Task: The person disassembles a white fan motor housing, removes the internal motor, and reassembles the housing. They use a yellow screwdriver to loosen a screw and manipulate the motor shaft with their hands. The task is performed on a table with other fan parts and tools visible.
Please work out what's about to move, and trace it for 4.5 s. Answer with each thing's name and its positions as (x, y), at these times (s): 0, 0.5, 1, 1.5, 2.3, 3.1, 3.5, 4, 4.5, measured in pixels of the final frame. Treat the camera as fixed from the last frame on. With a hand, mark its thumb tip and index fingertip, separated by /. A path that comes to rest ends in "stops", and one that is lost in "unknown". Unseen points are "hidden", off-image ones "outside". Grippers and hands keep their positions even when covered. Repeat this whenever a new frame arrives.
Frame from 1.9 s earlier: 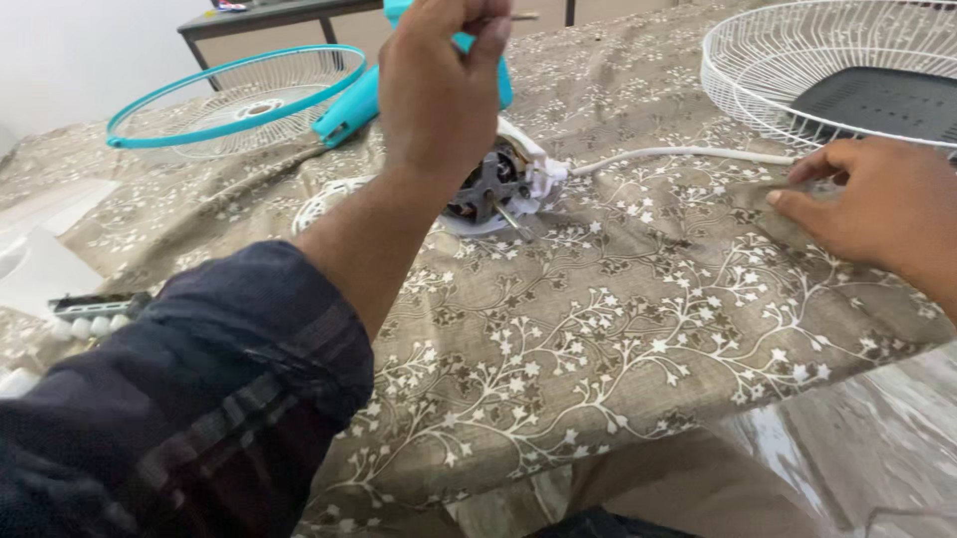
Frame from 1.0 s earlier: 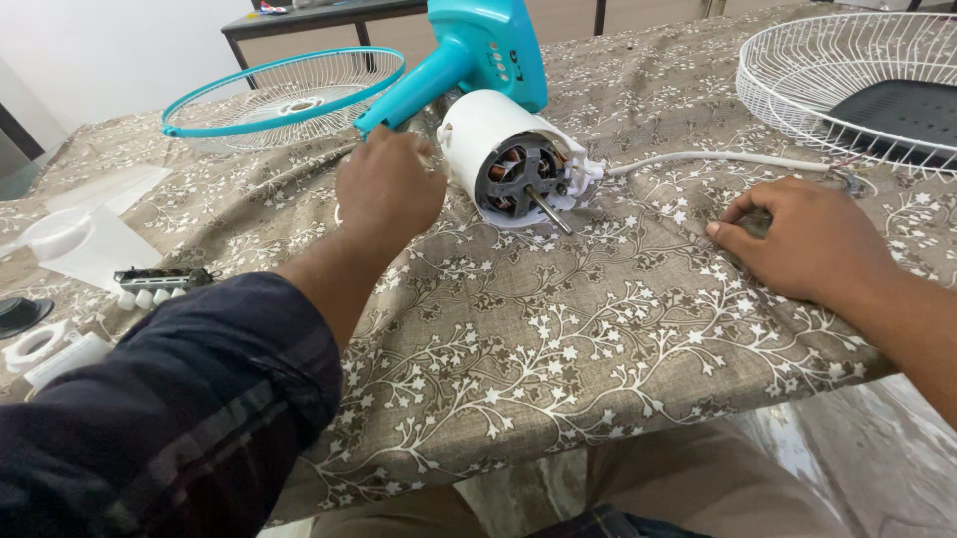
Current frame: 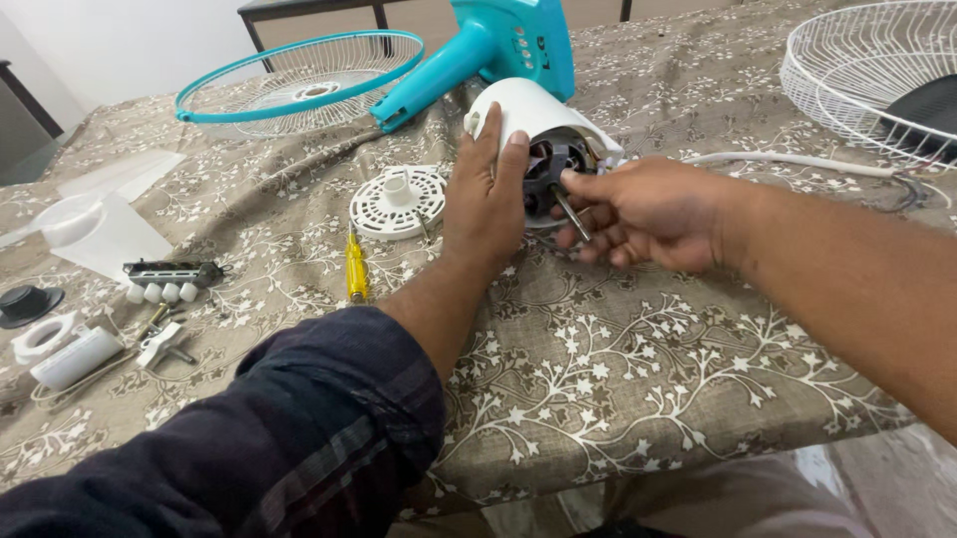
white fan motor housing: (532, 149) (518, 148) (564, 164) (635, 172) (634, 154) (634, 146) (631, 158) stops
white oscillation knob: hidden hidden hidden (601, 193) (576, 155) (587, 150) (589, 164) stops
left hand: (519, 141)/(495, 106) (519, 138)/(491, 100) (526, 131)/(465, 113) (532, 153)/(540, 140) (587, 172)/(580, 137) (603, 146)/(571, 159) (582, 174)/(608, 178) (571, 175)/(610, 190) (559, 144)/(596, 181)
right hand: (567, 176)/(563, 215) (557, 174)/(573, 200) (656, 191)/(664, 218) (728, 200)/(749, 195) (690, 123)/(750, 52) (617, 221)/(647, 94) (623, 221)/(641, 107) (636, 220)/(638, 110) (624, 221)/(640, 107)

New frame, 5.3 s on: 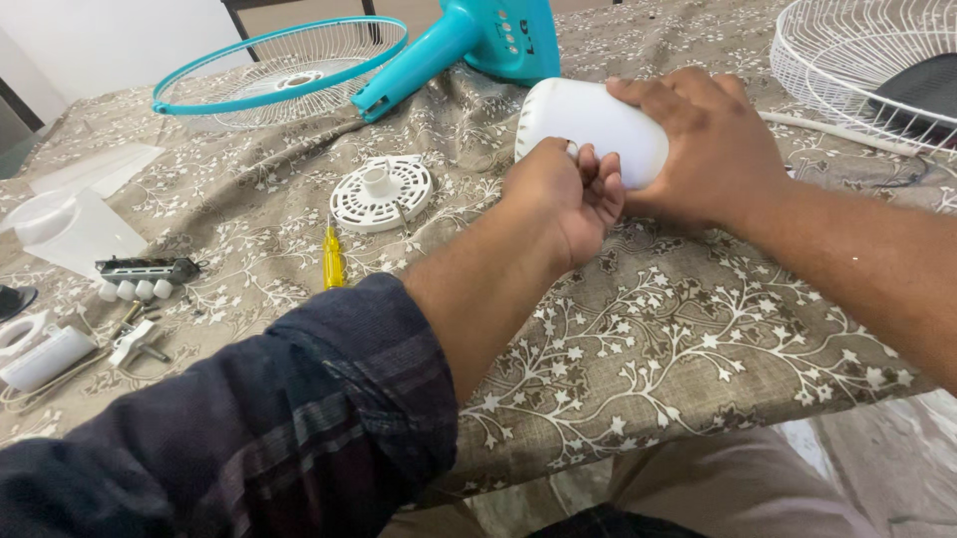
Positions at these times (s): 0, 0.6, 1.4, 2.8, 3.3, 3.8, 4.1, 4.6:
left hand: (564, 144)/(586, 147) (573, 152)/(591, 155) (566, 160)/(606, 159) (548, 154)/(606, 162) (567, 124)/(578, 163) (562, 168)/(588, 157) (566, 143)/(581, 160) (572, 130)/(581, 160)
right hand: (611, 187)/(624, 86) (615, 195)/(625, 88) (619, 203)/(623, 90) (620, 197)/(629, 90) (604, 209)/(629, 88) (616, 200)/(627, 90) (611, 204)/(627, 88) (610, 205)/(621, 80)

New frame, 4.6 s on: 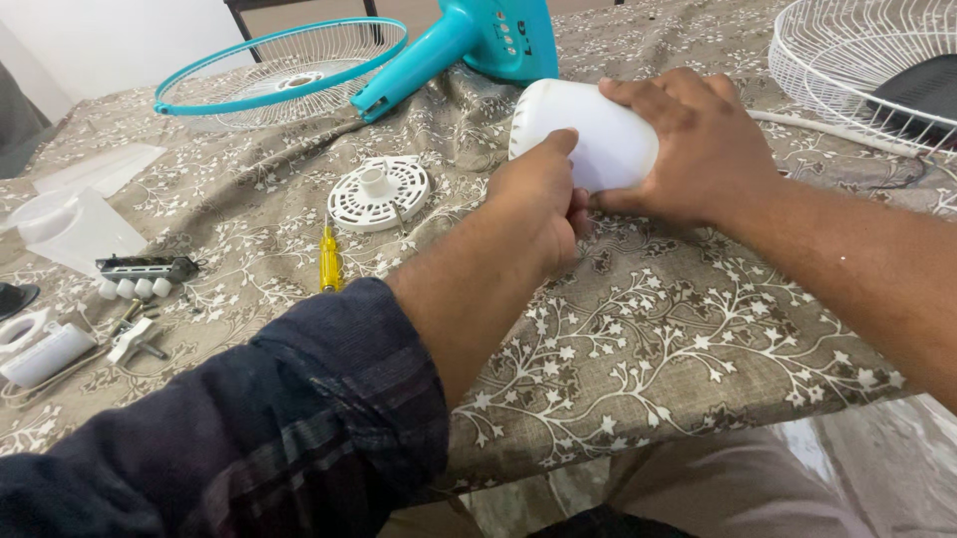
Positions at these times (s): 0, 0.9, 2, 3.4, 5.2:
white fan motor housing: (594, 138) (604, 139) (659, 106) (703, 101) hidden
white oscillation knob: (568, 152) (564, 153) (659, 83) (756, 52) hidden
left hand: (564, 134)/(573, 163) (568, 165)/(552, 130) (640, 100)/(652, 95) (746, 112)/(742, 60) unknown
right hand: (602, 208)/(612, 85) (607, 212)/(615, 90) (686, 168)/(673, 50) (752, 136)/(743, 96) unknown

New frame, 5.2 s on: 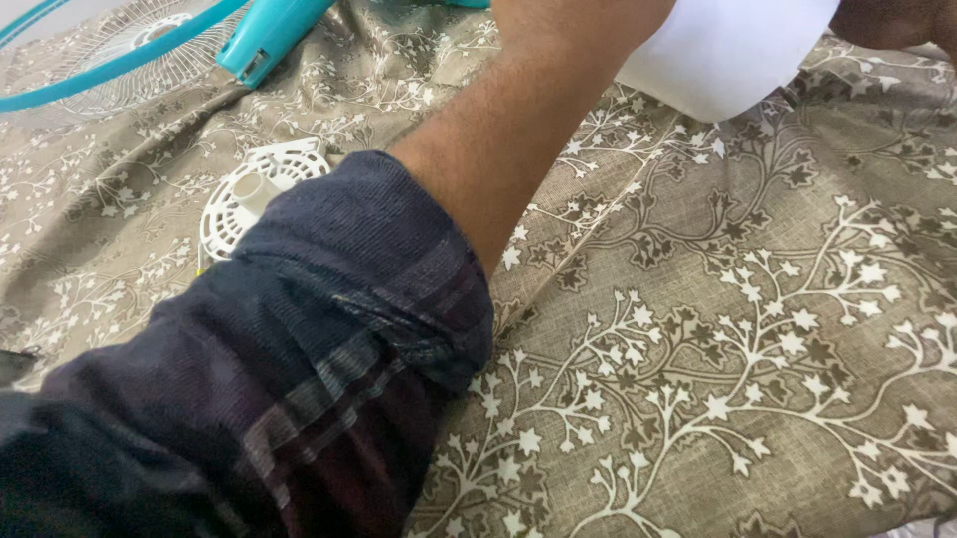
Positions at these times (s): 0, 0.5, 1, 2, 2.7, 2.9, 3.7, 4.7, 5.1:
white fan motor housing: hidden hidden (698, 53) (559, 106) (566, 123) (558, 125) (592, 121) (600, 125) (604, 121)
white oscillation knob: hidden hidden hidden (554, 132) (560, 157) hidden hidden (579, 180) (573, 172)

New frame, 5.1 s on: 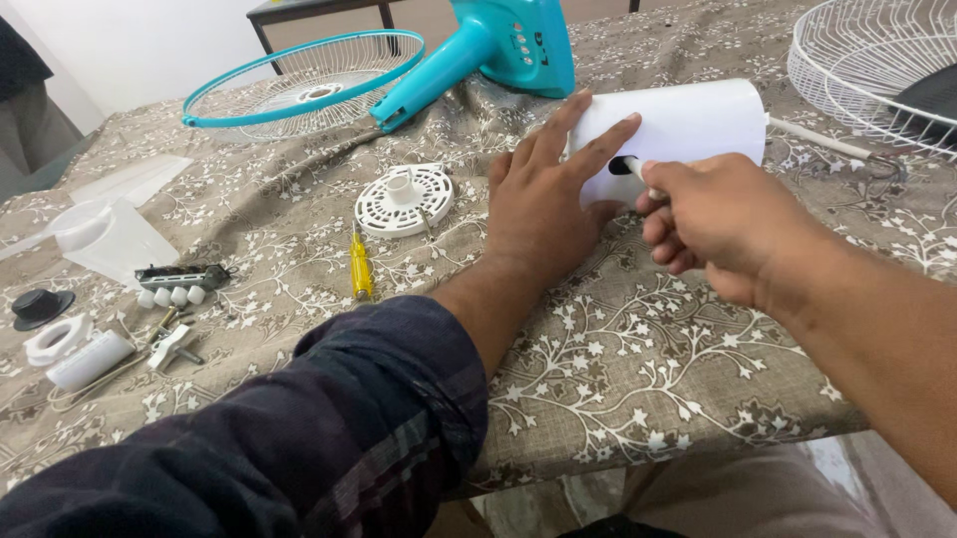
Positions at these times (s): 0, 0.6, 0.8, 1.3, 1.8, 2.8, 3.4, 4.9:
white oscillation knob: (641, 170) (640, 172) (649, 185) (646, 178) (657, 186) (651, 192) (659, 192) (663, 185)
left hand: (615, 215)/(638, 120) (622, 212)/(645, 122) (621, 220)/(641, 129) (622, 220)/(645, 126) (621, 221)/(642, 127) (629, 176)/(614, 105) (635, 173)/(614, 109) (642, 171)/(617, 109)
right hand: (653, 170)/(647, 212) (664, 171)/(675, 210) (677, 183)/(673, 222) (640, 184)/(658, 234) (676, 188)/(677, 212) (649, 206)/(667, 253) (681, 188)/(669, 222) (681, 194)/(698, 230)

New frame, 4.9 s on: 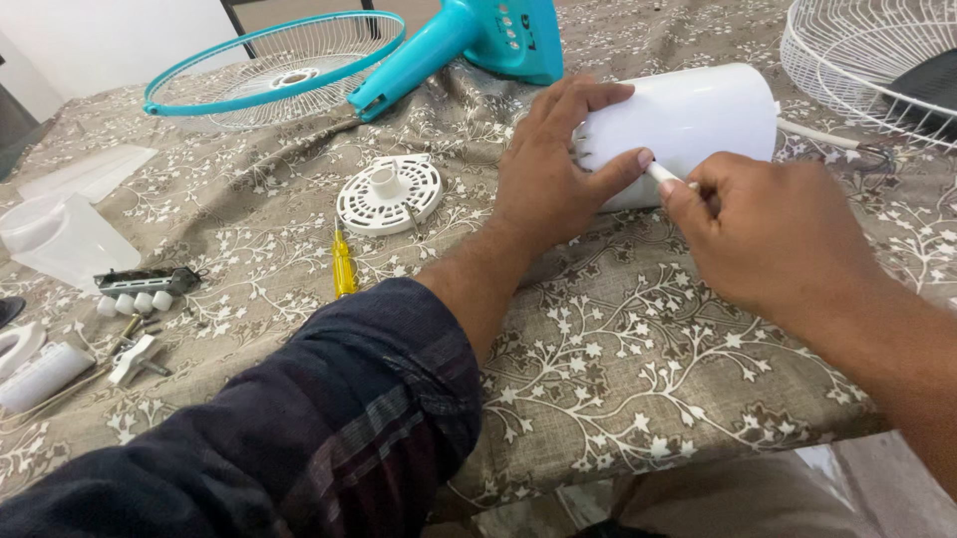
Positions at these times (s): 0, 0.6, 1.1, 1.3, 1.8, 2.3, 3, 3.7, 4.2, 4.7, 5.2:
white fan motor housing: (673, 133) (671, 135) (672, 134) (677, 133) (675, 131) (675, 132) (673, 130) (632, 137) (627, 130) (621, 138) (614, 133)
white oscillation knob: (667, 178) (668, 182) (661, 177) (669, 176) (669, 177) (672, 176) (673, 173) (639, 165) (616, 160) (606, 165) (591, 155)
left hand: (645, 163)/(619, 96) (643, 163)/(618, 94) (644, 164)/(618, 91) (635, 187)/(622, 93) (629, 196)/(619, 87) (629, 197)/(616, 89) (624, 201)/(612, 92) (686, 122)/(675, 186) (641, 156)/(651, 198) (625, 178)/(625, 220) (611, 152)/(623, 197)
right hand: (686, 188)/(702, 225) (667, 192)/(685, 206) (691, 178)/(673, 217) (674, 191)/(688, 215) (696, 158)/(678, 214) (721, 152)/(672, 216) (723, 156)/(688, 218) (627, 195)/(580, 79) (612, 173)/(582, 72) (596, 185)/(584, 74) (589, 176)/(575, 70)

